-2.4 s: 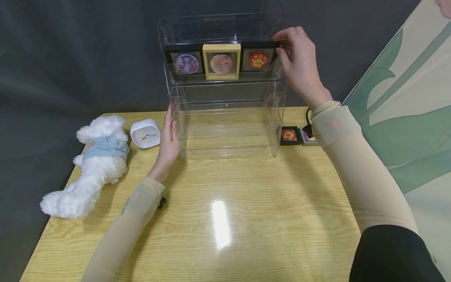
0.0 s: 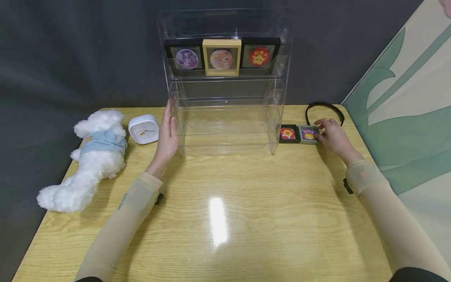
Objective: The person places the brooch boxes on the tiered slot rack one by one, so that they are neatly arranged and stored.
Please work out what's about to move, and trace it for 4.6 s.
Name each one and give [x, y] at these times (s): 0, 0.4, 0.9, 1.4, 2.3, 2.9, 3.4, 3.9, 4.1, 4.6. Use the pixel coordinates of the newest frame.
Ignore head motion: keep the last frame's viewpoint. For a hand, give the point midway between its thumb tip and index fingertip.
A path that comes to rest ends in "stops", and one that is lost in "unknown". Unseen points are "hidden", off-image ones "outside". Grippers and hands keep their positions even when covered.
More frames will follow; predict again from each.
green-framed box with purple and yellow brooch: [309, 135] [309, 135] [309, 137] [311, 136] [312, 105] [299, 92] [279, 81] [253, 72] [246, 71] [232, 71]
right hand: [321, 129] [321, 127] [321, 129] [325, 125] [331, 92] [320, 77] [300, 65] [271, 55] [263, 55] [250, 54]

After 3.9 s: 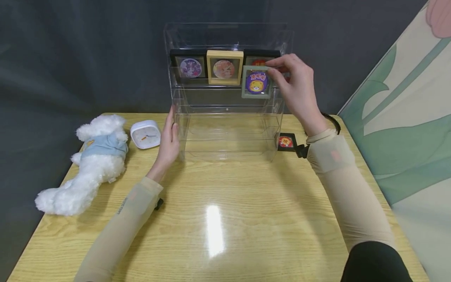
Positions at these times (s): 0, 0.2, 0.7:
green-framed box with purple and yellow brooch: [256, 82] [251, 82] [238, 81]
right hand: [272, 67] [265, 66] [252, 65]

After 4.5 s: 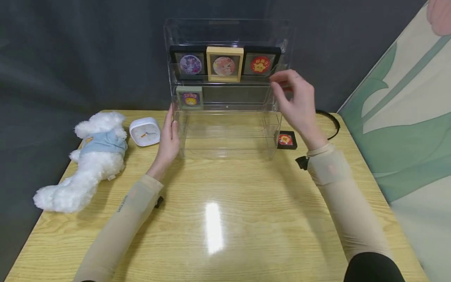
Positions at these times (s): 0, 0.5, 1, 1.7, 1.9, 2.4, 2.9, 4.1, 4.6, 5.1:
small black box with red and gold brooch: [285, 140] [285, 140] [285, 140] [285, 140] [285, 141] [286, 139] [284, 136] [298, 107] [299, 99] [300, 98]
right hand: [277, 80] [308, 116] [294, 131] [295, 132] [295, 133] [296, 132] [294, 126] [315, 95] [316, 85] [317, 82]

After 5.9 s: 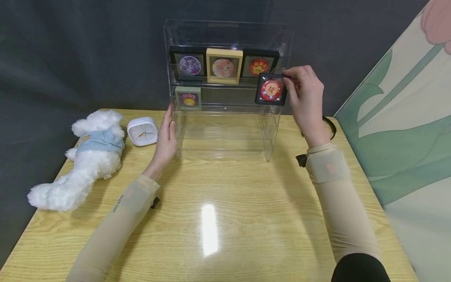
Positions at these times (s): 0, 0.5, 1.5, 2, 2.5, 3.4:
small black box with red and gold brooch: [271, 89] [253, 87] [232, 88] [227, 88] [222, 89] [216, 99]
right hand: [289, 74] [269, 72] [246, 75] [240, 76] [234, 78] [227, 91]

